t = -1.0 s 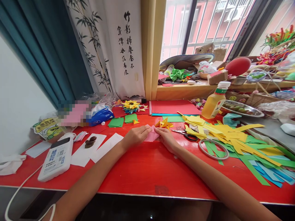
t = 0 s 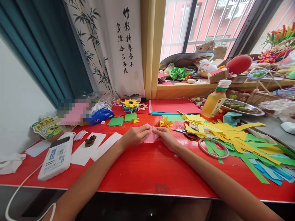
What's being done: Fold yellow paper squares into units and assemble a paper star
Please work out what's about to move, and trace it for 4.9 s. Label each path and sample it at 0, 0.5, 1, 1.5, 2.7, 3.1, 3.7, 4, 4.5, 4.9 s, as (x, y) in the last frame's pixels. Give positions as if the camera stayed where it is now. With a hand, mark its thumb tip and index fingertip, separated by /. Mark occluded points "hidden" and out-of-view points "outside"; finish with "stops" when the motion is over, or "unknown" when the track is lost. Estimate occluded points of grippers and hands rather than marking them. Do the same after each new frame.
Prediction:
pink paper square: (151, 136) (150, 140) (151, 135) (149, 137) (151, 128) (151, 125) (151, 126) (150, 127) stops
left hand: (148, 136)/(152, 134) (150, 131)/(153, 127) (151, 131)/(149, 132) (151, 130)/(150, 133) (150, 128)/(148, 120) (151, 128)/(150, 129) (149, 128)/(147, 130) (147, 126)/(146, 128) stops
right hand: (154, 129)/(151, 132) (151, 134)/(150, 138) (154, 130)/(154, 135) (151, 134)/(151, 138) (158, 125)/(156, 129) (156, 127)/(155, 129) (156, 126)/(155, 130) (157, 125)/(156, 130) (157, 127)/(156, 131) (157, 126)/(153, 129)

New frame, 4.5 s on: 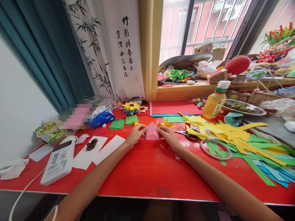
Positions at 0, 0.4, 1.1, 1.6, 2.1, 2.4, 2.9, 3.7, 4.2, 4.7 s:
pink paper square: (152, 131) (151, 131) (151, 135) (153, 136) (150, 137) (149, 135) (154, 136) stops
left hand: (148, 128)/(148, 130) (150, 129)/(147, 130) (149, 129)/(150, 127) (151, 133)/(154, 130) (147, 130)/(151, 128) (146, 128)/(149, 126) (149, 135)/(154, 129) (150, 136)/(155, 132) (152, 132)/(155, 132) (152, 132)/(156, 131)

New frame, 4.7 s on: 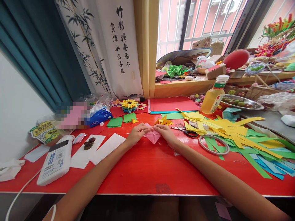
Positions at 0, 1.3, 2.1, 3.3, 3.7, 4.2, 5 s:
pink paper square: (153, 135) (153, 135) (152, 135) (151, 133) (153, 132) (149, 128) (150, 129)
left hand: (150, 130)/(154, 128) (150, 130)/(149, 132) (151, 130)/(150, 132) (149, 129)/(146, 134) (151, 131)/(150, 129) (148, 127)/(146, 128) (147, 128)/(149, 128)

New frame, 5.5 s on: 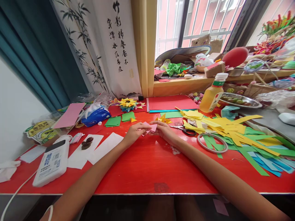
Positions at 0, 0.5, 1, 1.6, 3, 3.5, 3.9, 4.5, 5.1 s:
pink paper square: (150, 127) (149, 128) (148, 126) (148, 135) (146, 131) (148, 129) (149, 130) (148, 128) (148, 128)
left hand: (148, 130)/(152, 128) (146, 130)/(152, 130) (146, 133)/(153, 134) (152, 133)/(152, 132) (143, 127)/(144, 130) (144, 127)/(147, 132) (147, 128)/(147, 129) (145, 126)/(145, 126) (147, 128)/(146, 126)
right hand: (155, 127)/(152, 124) (154, 126)/(151, 123) (151, 130)/(148, 123) (149, 136)/(144, 124) (149, 128)/(151, 134) (151, 126)/(152, 133) (151, 126)/(152, 133) (152, 125)/(152, 127) (152, 126)/(153, 124)

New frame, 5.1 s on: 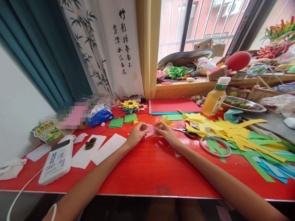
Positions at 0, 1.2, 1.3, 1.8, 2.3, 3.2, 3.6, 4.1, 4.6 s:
left hand: (149, 130)/(148, 128) (148, 130)/(150, 129) (148, 130)/(150, 129) (150, 130)/(148, 129) (150, 130)/(149, 130) (151, 131)/(150, 126) (149, 128)/(151, 126) (151, 131)/(153, 125) (153, 135)/(156, 126)
right hand: (155, 128)/(156, 126) (155, 129)/(153, 128) (156, 129)/(153, 128) (154, 128)/(152, 128) (154, 129)/(153, 128) (153, 129)/(152, 132) stops

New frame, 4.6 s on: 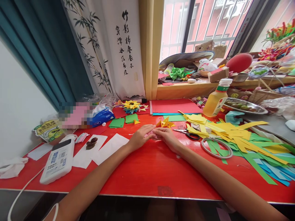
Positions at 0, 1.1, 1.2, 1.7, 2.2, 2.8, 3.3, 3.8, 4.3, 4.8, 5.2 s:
pink paper square: (152, 133) (150, 131) (150, 131) (151, 131) (149, 130) (149, 131) (149, 130) (149, 131) (146, 131) (146, 130) (146, 140)
left hand: (154, 135)/(157, 127) (151, 128)/(153, 133) (151, 129)/(152, 134) (150, 130)/(151, 128) (146, 127)/(150, 127) (148, 127)/(149, 133) (151, 132)/(150, 137) (153, 135)/(150, 141) (143, 123)/(145, 126) (140, 124)/(141, 121) (148, 135)/(148, 130)
right hand: (155, 130)/(153, 133) (153, 131)/(151, 135) (153, 132)/(151, 136) (157, 127)/(156, 132) (154, 129)/(154, 133) (152, 132)/(154, 136) (150, 137)/(151, 142) (150, 140)/(152, 147) (154, 130)/(153, 134) (150, 138)/(147, 134) (153, 135)/(148, 134)

